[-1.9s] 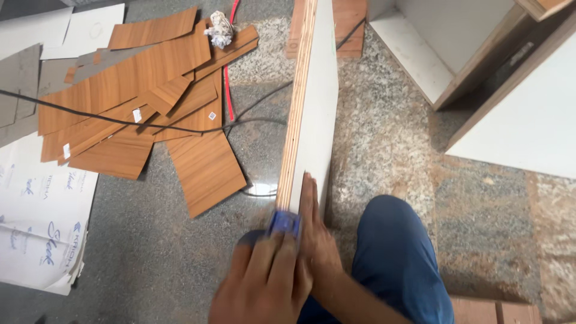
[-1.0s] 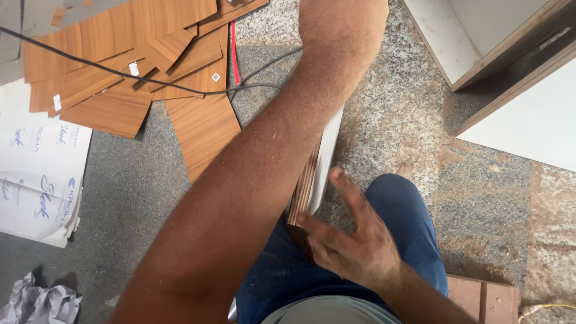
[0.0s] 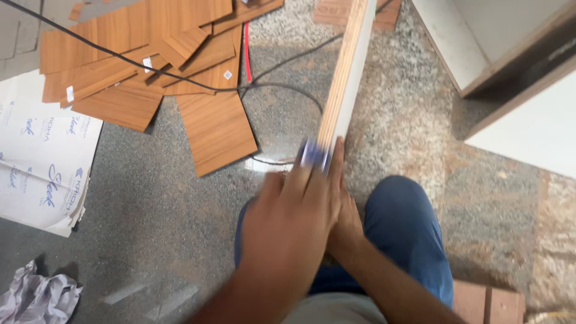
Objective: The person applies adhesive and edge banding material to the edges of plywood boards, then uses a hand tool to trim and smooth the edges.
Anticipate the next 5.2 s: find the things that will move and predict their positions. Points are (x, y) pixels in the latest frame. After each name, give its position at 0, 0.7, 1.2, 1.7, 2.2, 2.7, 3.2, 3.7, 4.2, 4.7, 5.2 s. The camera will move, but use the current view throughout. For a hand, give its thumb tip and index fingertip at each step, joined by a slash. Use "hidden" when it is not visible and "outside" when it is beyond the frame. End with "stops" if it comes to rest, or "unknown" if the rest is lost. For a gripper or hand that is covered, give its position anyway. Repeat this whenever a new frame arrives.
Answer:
laminated plywood board: (347, 86) (346, 69) (355, 62) (351, 73) (344, 79) (342, 88) (343, 100) (347, 69) (342, 64) (347, 61) (337, 90)
blue and red hand plane: (311, 162) (310, 155) (325, 109) (319, 108) (323, 42) (325, 0) (331, 25) (320, 88) (303, 142) (323, 90) (332, 21)
left hand: (334, 186)/(321, 174) (326, 198)/(314, 185) (341, 144)/(326, 128) (339, 143)/(318, 130) (331, 85)/(321, 71) (339, 49)/(332, 36) (342, 47)/(332, 43) (338, 110)/(331, 87) (328, 151)/(313, 137) (332, 118)/(322, 102) (336, 40)/(324, 33)
right hand: (300, 200)/(323, 158) (297, 203)/(337, 147) (293, 197)/(317, 143) (296, 192)/(309, 145) (281, 208)/(331, 151) (284, 214)/(330, 148) (290, 215)/(331, 160) (296, 207)/(333, 156) (287, 208)/(311, 157) (293, 219)/(332, 159) (292, 211)/(333, 157)

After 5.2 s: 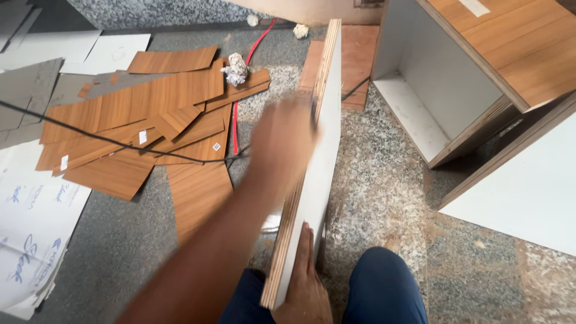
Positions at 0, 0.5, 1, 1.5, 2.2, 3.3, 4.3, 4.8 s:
laminated plywood board: (315, 162) (313, 162) (325, 174) (308, 171) (311, 181) (325, 183) (322, 179) (329, 164)
blue and red hand plane: (308, 112) (316, 76) (246, 267) (266, 300) (276, 291) (282, 300) (290, 290) (303, 234)
left hand: (311, 127)/(301, 121) (326, 50)/(316, 49) (246, 251)/(247, 247) (266, 283)/(268, 271) (279, 283)/(279, 266) (284, 295)/(285, 277) (310, 306)/(299, 292) (315, 267)/(308, 251)
right hand: (273, 277)/(312, 223) (276, 293)/(309, 226) (286, 298)/(290, 271) (292, 296)/(290, 271) (292, 282)/(296, 272) (294, 268)/(338, 211) (290, 260)/(327, 208) (276, 280)/(286, 237)

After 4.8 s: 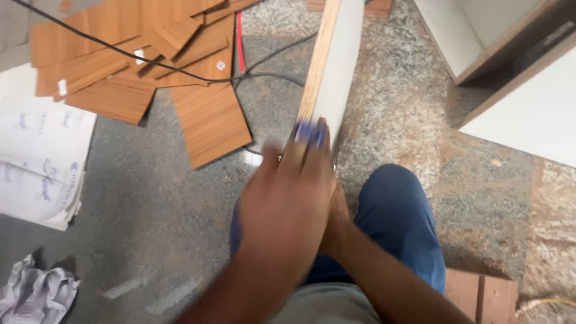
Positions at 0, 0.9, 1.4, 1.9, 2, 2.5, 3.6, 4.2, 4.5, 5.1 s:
laminated plywood board: (333, 76) (339, 74) (341, 51) (331, 31) (332, 49) (331, 53) (337, 62) (332, 68) (338, 75) outside
blue and red hand plane: (308, 142) (326, 8) (297, 49) (303, 90) (304, 94) (305, 100) (288, 167) (249, 226) (262, 232) (293, 196)
left hand: (321, 174)/(314, 158) (335, 43)/(325, 35) (285, 20)/(295, 30) (293, 70)/(303, 73) (294, 73)/(305, 77) (296, 78)/(306, 82) (274, 145)/(286, 143) (238, 205)/(249, 202) (254, 212)/(258, 206) (293, 177)/(310, 181)
right hand: (280, 199)/(288, 157) (279, 189)/(314, 134) (306, 182)/(303, 155) (331, 115)/(306, 66) (342, 91)/(323, 49) outside (304, 230)/(296, 212) (300, 201)/(295, 170) (295, 186)/(327, 152) outside

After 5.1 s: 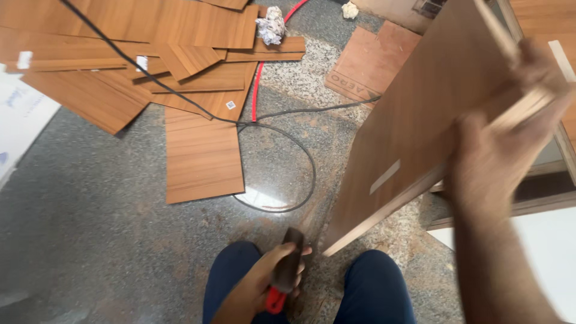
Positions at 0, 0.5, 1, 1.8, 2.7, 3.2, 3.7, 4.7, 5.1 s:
laminated plywood board: (423, 126) (401, 82) (414, 87) (402, 179) (412, 204) (412, 228) (413, 212) (402, 208) (408, 205)
blue and red hand plane: (285, 268) (296, 217) (307, 187) (316, 273) (324, 314) outside outside outside outside
left hand: (291, 249)/(304, 254) (298, 198)/(310, 209) (308, 173)/(326, 182) (324, 259)/(338, 268) (328, 286)/(348, 307) outside outside/(278, 318) (264, 306)/(269, 301) (269, 312)/(272, 314)
right hand: (466, 124)/(510, 82) outside/(488, 3) outside/(449, 3) (515, 19)/(473, 49) (387, 263)/(417, 216) outside/(376, 280) outside/(358, 300) (410, 243)/(403, 188) (330, 319)/(346, 277)

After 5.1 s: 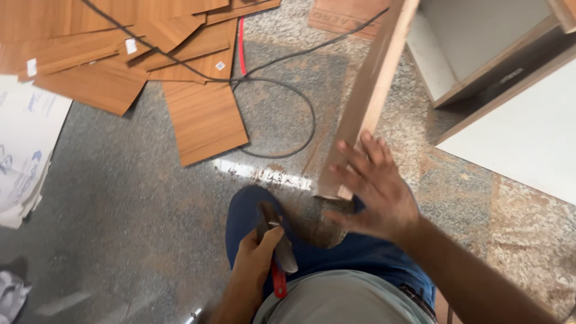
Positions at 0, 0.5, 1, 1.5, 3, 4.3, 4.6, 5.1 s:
laminated plywood board: (373, 95) (353, 69) (378, 31) (403, 67) (364, 97) (365, 91) (363, 94) (373, 85)
blue and red hand plane: (278, 248) (279, 228) (303, 167) (309, 190) (298, 235) (338, 147) stops
left hand: (276, 228)/(282, 233) (281, 210)/(288, 215) (302, 151)/(315, 156) (302, 176)/(324, 185) (298, 216)/(306, 224) (352, 175)/(335, 163) (354, 179)/(338, 162) (357, 179)/(338, 161)
right hand: (323, 213)/(331, 173) (389, 74)/(355, 85) outside outside (306, 218)/(359, 149) (318, 173)/(357, 125) (312, 177)/(345, 128) (362, 172)/(404, 111)

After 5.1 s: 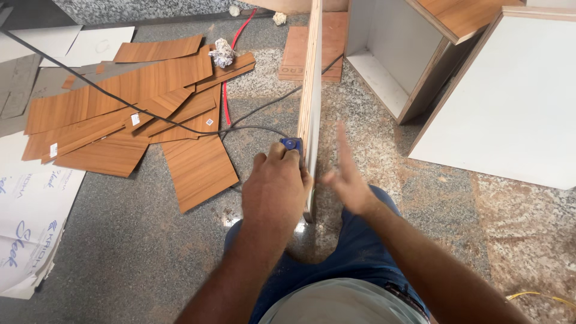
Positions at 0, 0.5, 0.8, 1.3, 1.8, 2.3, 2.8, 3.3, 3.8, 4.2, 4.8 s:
blue and red hand plane: (290, 149) (289, 148) (290, 148) (292, 148) (295, 160) (303, 132) (286, 178) (291, 162) (296, 103) (295, 130) (300, 135)
left hand: (307, 170)/(293, 161) (305, 172)/(293, 160) (307, 171)/(292, 162) (309, 176)/(294, 161) (312, 185)/(298, 169) (309, 148)/(298, 134) (303, 197)/(294, 182) (304, 182)/(295, 165) (308, 126)/(294, 110) (307, 146)/(296, 131) (312, 156)/(298, 146)
right hand: (319, 170)/(344, 118) (418, 116)/(445, 104) (327, 153)/(334, 122) (293, 204)/(313, 146) (292, 188)/(316, 144) (283, 198)/(309, 144) (282, 194)/(311, 146) (286, 193)/(306, 144) (280, 194)/(300, 147) (275, 196)/(301, 148) (283, 199)/(310, 151)

